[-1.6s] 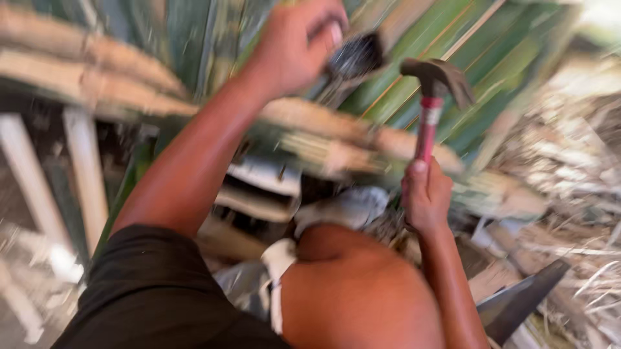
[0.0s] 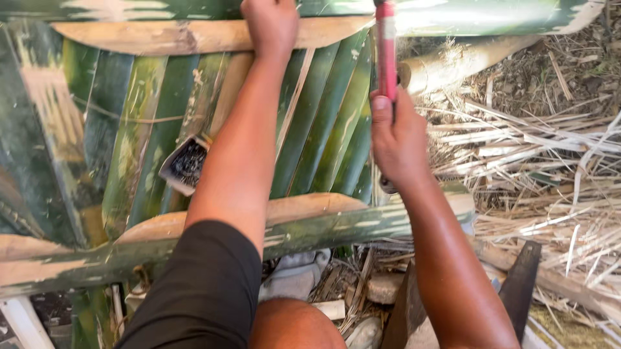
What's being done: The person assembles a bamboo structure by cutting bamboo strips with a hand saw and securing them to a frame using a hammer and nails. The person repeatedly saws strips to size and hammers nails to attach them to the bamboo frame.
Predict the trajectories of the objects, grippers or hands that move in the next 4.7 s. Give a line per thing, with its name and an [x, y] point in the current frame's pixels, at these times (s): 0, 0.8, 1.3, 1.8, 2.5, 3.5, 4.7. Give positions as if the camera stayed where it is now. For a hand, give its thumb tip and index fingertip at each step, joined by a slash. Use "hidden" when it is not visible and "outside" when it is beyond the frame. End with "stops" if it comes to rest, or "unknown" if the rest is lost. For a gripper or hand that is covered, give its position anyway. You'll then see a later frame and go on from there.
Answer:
red-handled claw hammer: [386, 29] [374, 54] [373, 69] [362, 51] [400, 53] outside [356, 63]
right hand: [378, 104]/[377, 104] [364, 102]/[363, 111] [354, 104]/[354, 105] [352, 102]/[355, 106] [405, 75]/[396, 81] [422, 41]/[419, 65] [328, 90]/[330, 99]

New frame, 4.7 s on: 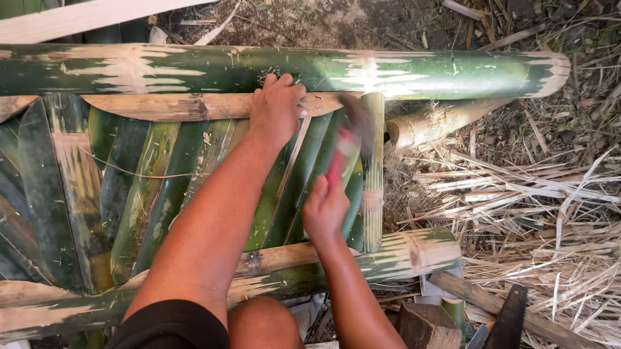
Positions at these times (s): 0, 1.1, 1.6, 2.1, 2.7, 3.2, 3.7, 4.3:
red-handled claw hammer: [344, 145] [326, 122] [357, 129] [324, 122] [335, 174] [276, 262] [267, 272] [232, 288]
left hand: [303, 113]/[301, 102] [298, 110]/[296, 98] [298, 109]/[295, 99] [297, 108]/[294, 101] [294, 108]/[293, 95] [217, 331]/[217, 326] [226, 288]/[226, 279] [215, 300]/[224, 289]
right hand: [319, 172]/[321, 177] [316, 165]/[317, 171] [325, 163]/[326, 163] [323, 160]/[331, 170] [327, 217]/[332, 226] [292, 292]/[302, 299] [278, 306]/[290, 313] [253, 311]/[277, 315]

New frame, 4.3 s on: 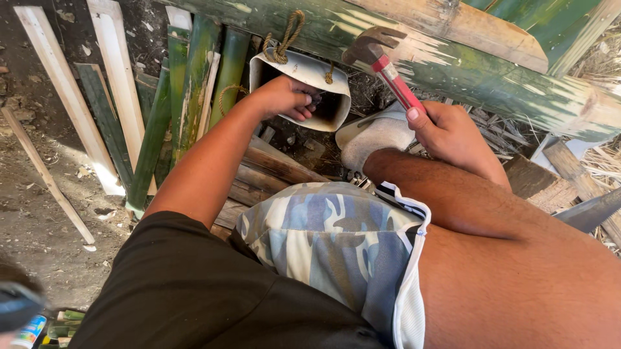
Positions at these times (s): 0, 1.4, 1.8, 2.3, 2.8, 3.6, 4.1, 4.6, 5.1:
red-handled claw hammer: [389, 74] [379, 73] [379, 75] [378, 64] [387, 44] [608, 209] outside outside outside
small bunch of dark nails: [312, 99] [312, 104] [309, 105] hidden hidden hidden [555, 238] [582, 233] [595, 148]
left hand: [309, 99]/[318, 94] [310, 94]/[317, 97] [307, 97]/[314, 98] [316, 97]/[314, 90] [344, 110]/[344, 105] [543, 222]/[547, 218] [558, 247]/[562, 243] [581, 238]/[588, 233] [592, 151]/[608, 145]
right hand: [409, 110]/[418, 132] [401, 109]/[410, 130] [401, 112]/[410, 131] [400, 106]/[407, 125] [409, 95]/[412, 106] [564, 233]/[532, 230] [576, 258]/[540, 251] [583, 250]/[550, 242] [600, 185]/[567, 181]

